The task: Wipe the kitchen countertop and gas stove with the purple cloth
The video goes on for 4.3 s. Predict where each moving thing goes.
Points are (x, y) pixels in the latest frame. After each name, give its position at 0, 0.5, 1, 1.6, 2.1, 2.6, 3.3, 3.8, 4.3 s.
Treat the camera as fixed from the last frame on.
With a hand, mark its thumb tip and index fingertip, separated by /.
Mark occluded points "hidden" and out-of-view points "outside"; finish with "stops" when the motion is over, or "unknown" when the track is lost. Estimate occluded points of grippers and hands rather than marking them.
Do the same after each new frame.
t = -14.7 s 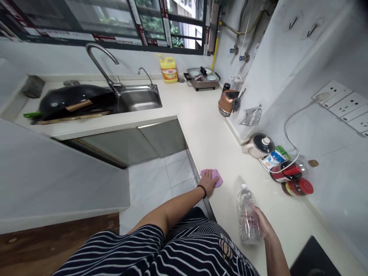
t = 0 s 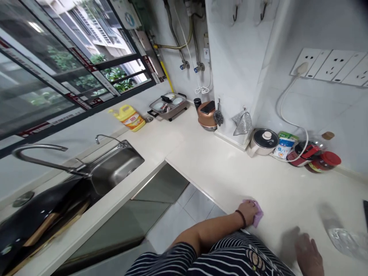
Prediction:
purple cloth: (255, 212) (225, 166) (264, 204) (211, 165) (219, 179) (223, 183) (219, 162) (272, 206) (207, 159)
clear plastic bottle: (348, 244) (348, 244) (348, 244) (348, 244) (364, 240) (270, 190) (301, 200) (311, 215) (311, 215)
left hand: (253, 217)/(253, 216) (225, 170)/(227, 166) (263, 211)/(266, 207) (211, 170)/(212, 165) (219, 184)/(221, 180) (226, 189)/(227, 184) (223, 164)/(223, 161) (274, 212)/(275, 210) (210, 162)/(211, 159)

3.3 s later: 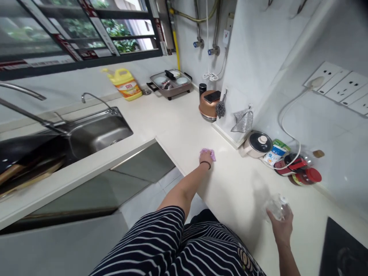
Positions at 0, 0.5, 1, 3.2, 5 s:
purple cloth: (209, 155) (248, 207) (198, 149) (207, 128) (241, 181)
clear plastic bottle: (277, 208) (281, 220) stops
left hand: (212, 158)/(213, 155) (249, 213)/(250, 211) (200, 153)/(202, 150) (205, 133)/(208, 130) (243, 156)/(242, 152)
right hand: (268, 207)/(283, 204) (268, 230)/(273, 229) unknown

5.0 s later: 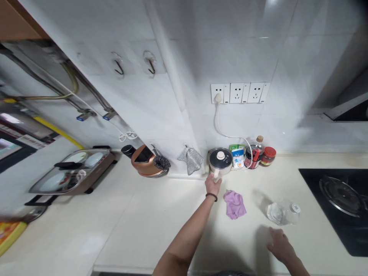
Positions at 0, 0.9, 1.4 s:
purple cloth: (235, 204) (244, 204) (236, 190)
small cream electric pot with glass lid: (220, 162) (220, 172) (202, 201)
left hand: (219, 180)/(216, 176) (219, 187)/(217, 188) (199, 224)/(198, 225)
right hand: (270, 244)/(269, 229) (246, 214)/(238, 206) (237, 200)/(230, 192)

